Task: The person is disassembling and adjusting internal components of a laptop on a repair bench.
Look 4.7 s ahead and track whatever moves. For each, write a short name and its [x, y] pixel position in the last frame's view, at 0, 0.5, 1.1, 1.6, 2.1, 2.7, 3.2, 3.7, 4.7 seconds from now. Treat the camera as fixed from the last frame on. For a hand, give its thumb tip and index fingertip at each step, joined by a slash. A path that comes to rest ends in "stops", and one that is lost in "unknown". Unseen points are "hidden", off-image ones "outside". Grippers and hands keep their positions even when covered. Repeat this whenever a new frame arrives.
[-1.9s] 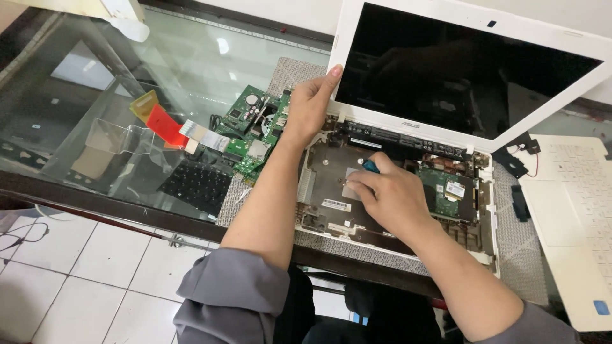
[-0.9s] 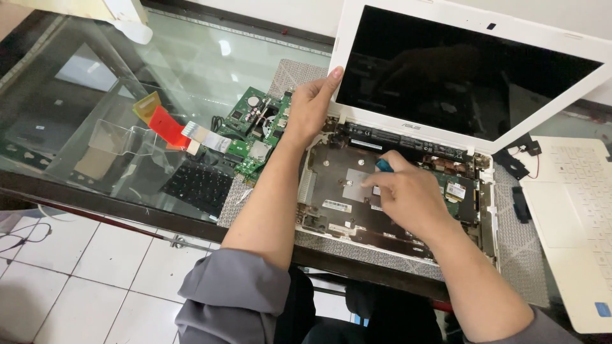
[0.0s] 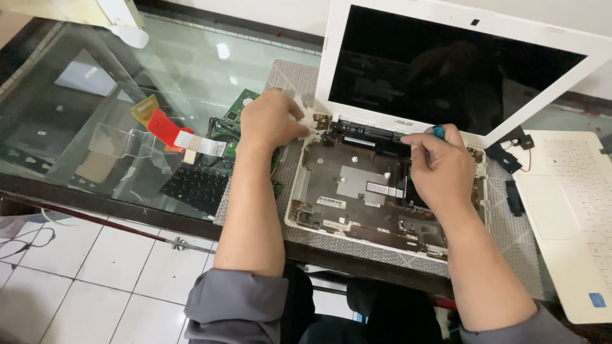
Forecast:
blue-handled screwdriver: [438, 133] [448, 133] [448, 133] [446, 133] [459, 132] [445, 133] [456, 131] [452, 131] [527, 174]
crumpled white tissue: [306, 117] [311, 99] [309, 92] [318, 98] hidden hidden [297, 78] stops
left hand: [310, 132]/[301, 117] [301, 93]/[308, 86] [289, 83]/[299, 74] [310, 96]/[317, 90] [320, 96]/[322, 90] [331, 91]/[328, 77] [337, 79]/[334, 72] [335, 77]/[321, 100] [330, 74]/[327, 99]
right hand: [421, 149]/[405, 145] [426, 146]/[410, 143] [423, 148]/[407, 143] [421, 149]/[406, 143] [428, 146]/[410, 142] [424, 143]/[408, 137] [433, 135]/[417, 121] [437, 129]/[435, 118] [500, 178]/[506, 169]

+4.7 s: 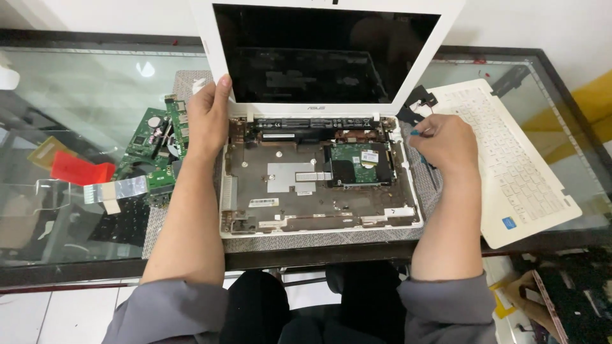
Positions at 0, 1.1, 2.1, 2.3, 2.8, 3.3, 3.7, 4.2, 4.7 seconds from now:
blue-handled screwdriver: [416, 135] [406, 159] stops
small black brush: hidden [429, 153] [399, 111] [408, 110] [400, 106] stops
left hand: [227, 78]/[234, 103] [227, 79]/[216, 110] [226, 80]/[216, 110] [226, 79]/[215, 110] [226, 79]/[217, 110] [225, 80]/[214, 111] [220, 79]/[215, 113] stops
right hand: [412, 140]/[416, 131] [437, 162]/[419, 152] [387, 112]/[390, 102] [395, 110]/[401, 103] [390, 112]/[389, 99] [395, 106]/[391, 99] stops

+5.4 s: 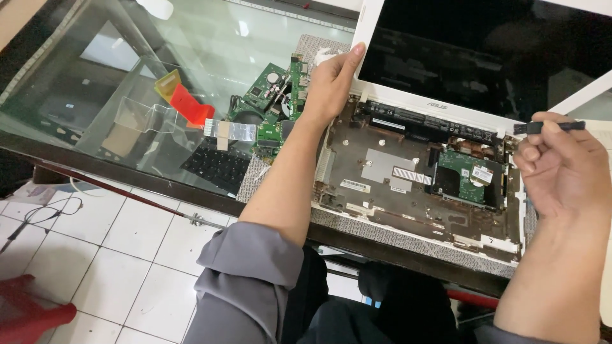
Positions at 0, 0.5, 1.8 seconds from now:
small black brush: [549, 127] [506, 124] [339, 160]
right hand: [542, 127]/[537, 118] [498, 123]/[492, 118] [332, 161]/[329, 161]

